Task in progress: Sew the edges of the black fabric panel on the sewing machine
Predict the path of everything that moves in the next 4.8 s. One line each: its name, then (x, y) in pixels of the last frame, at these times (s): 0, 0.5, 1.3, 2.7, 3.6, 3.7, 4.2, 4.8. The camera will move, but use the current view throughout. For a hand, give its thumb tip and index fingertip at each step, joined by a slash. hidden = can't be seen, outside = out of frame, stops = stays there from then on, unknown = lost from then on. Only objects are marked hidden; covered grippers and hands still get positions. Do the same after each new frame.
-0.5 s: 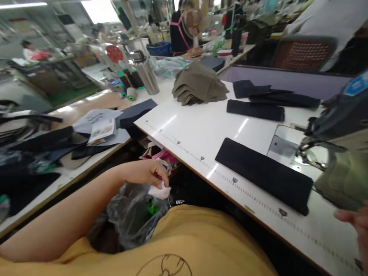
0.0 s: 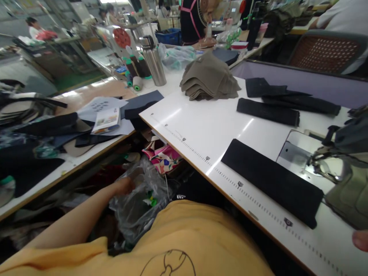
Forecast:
folded black fabric panel: (271, 181) (271, 172) (268, 157) (291, 144) (292, 143) (291, 141) (290, 132) (290, 130)

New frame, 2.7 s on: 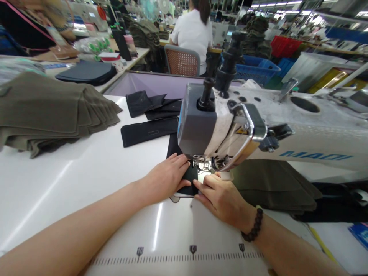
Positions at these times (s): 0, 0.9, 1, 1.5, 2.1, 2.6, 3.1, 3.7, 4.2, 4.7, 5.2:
folded black fabric panel: (178, 159) (178, 158) (177, 156) (174, 147) (173, 144) (155, 176) (155, 181) (156, 159) (156, 152) (155, 127) (173, 203)
folded black fabric panel: (149, 132) (149, 132) (149, 132) (149, 132) (149, 132) (129, 149) (126, 155) (129, 142) (130, 138) stops
left hand: (190, 181)/(185, 176) (188, 186)/(186, 190) (187, 181)/(188, 184) (185, 171)/(185, 177) (184, 167)/(188, 169) (185, 199)/(182, 193) (186, 204)/(192, 198) (184, 179)/(191, 175) (185, 169)/(189, 169) (145, 129)/(163, 120) (158, 208)/(173, 195)
right hand: (196, 195)/(194, 183) (196, 193)/(195, 188) (196, 190)/(195, 182) (198, 181)/(194, 173) (197, 181)/(194, 173) (199, 191)/(194, 184) (196, 206)/(197, 201) (195, 189)/(193, 178) (195, 188)/(194, 177) (197, 187)/(194, 176) (197, 189)/(195, 182)

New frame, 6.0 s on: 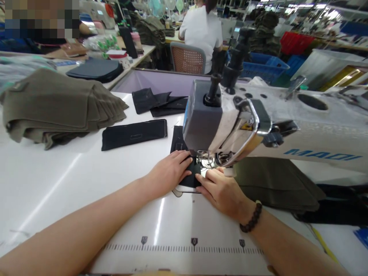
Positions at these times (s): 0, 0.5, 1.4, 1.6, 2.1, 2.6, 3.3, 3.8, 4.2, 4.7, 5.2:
folded black fabric panel: (183, 153) (182, 150) (180, 147) (179, 141) (177, 135) (161, 173) (163, 165) (161, 150) (164, 142) (104, 170) hidden
folded black fabric panel: (135, 133) (135, 133) (135, 133) (135, 133) (135, 133) (99, 171) (101, 169) (102, 161) (101, 161) (64, 162) hidden
left hand: (191, 171)/(192, 162) (191, 168)/(190, 163) (187, 175)/(193, 171) (188, 169)/(193, 166) (187, 163)/(188, 166) (190, 196)/(189, 191) (187, 189)/(195, 181) (188, 162)/(195, 163) (189, 162)/(192, 162) (90, 186)/(119, 180) unknown
right hand: (198, 187)/(196, 178) (198, 185)/(196, 174) (198, 184)/(196, 176) (199, 180)/(197, 172) (199, 178)/(197, 169) (200, 186)/(197, 182) (199, 187)/(199, 183) (199, 182)/(199, 174) (201, 181)/(198, 175) (201, 184)/(197, 174) (202, 182)/(197, 172)

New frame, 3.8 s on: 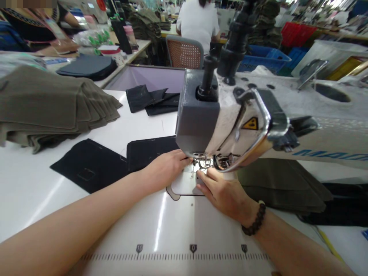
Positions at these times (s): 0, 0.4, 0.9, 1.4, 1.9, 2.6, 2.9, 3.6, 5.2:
folded black fabric panel: (156, 151) (159, 142) (93, 175) hidden hidden hidden hidden hidden hidden
folded black fabric panel: (90, 165) (90, 166) (46, 169) hidden hidden hidden hidden hidden hidden
olive fabric panel with black lining: (277, 182) (277, 182) (277, 182) (277, 182) (268, 179) (304, 228) outside (158, 212) (157, 207)
left hand: (186, 163)/(193, 163) (186, 163)/(190, 163) (77, 193)/(111, 184) unknown
right hand: (197, 184)/(197, 175) (199, 183)/(196, 176) (200, 186)/(196, 175) (201, 183)/(195, 173) (244, 181)/(243, 186) (311, 261)/(312, 273) outside (199, 212)/(198, 193) (201, 205)/(196, 192)

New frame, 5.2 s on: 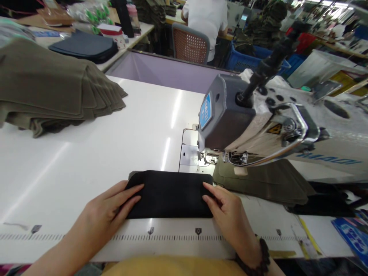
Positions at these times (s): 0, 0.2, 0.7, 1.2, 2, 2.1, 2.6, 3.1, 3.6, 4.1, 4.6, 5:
olive fabric panel with black lining: (170, 195) (170, 195) (172, 197) (170, 196) (173, 192) (173, 192) (171, 183) (189, 155) (187, 146) (187, 146) (187, 149) (184, 144)
left hand: (136, 200)/(141, 188) (135, 197)/(141, 186) (129, 196)/(138, 185) (131, 194)/(144, 183) (175, 197)/(177, 174) (174, 197)/(176, 173) (163, 180)/(167, 168) (196, 168)/(194, 163) (196, 163)/(194, 160) (197, 162)/(194, 160) (196, 172)/(196, 172) (196, 173)/(197, 172)
right hand: (206, 195)/(201, 184) (206, 195)/(201, 184) (205, 198)/(202, 186) (201, 193)/(202, 186) (187, 210)/(181, 192) (187, 210)/(180, 191) (187, 213)/(181, 191) (203, 186)/(199, 178) (205, 180)/(202, 171) (205, 180)/(202, 172) (204, 185)/(201, 179) (203, 183)/(200, 177)

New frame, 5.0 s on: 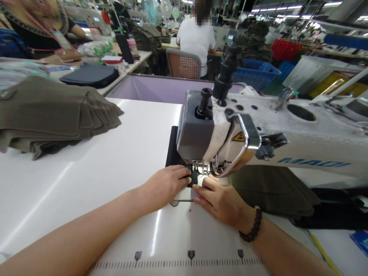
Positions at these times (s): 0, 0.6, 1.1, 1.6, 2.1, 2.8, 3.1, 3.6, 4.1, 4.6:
olive fabric panel with black lining: (175, 156) (174, 148) (173, 142) (155, 184) (154, 187) (156, 164) (156, 156) (155, 155) (148, 168) (176, 178)
left hand: (188, 186)/(191, 185) (188, 175)/(188, 178) (187, 170)/(193, 169) (192, 206)/(191, 199) (187, 208)/(194, 201) (187, 184)/(192, 181) (186, 174)/(188, 175) (182, 172)/(186, 170) (131, 140)/(140, 119) (180, 199)/(186, 188)
right hand: (195, 197)/(193, 190) (196, 189)/(193, 178) (195, 188)/(193, 177) (198, 198)/(195, 196) (196, 210)/(199, 208) (195, 190)/(193, 180) (195, 190)/(193, 179) (197, 188)/(192, 179) (199, 189)/(194, 187) (194, 205)/(192, 201)

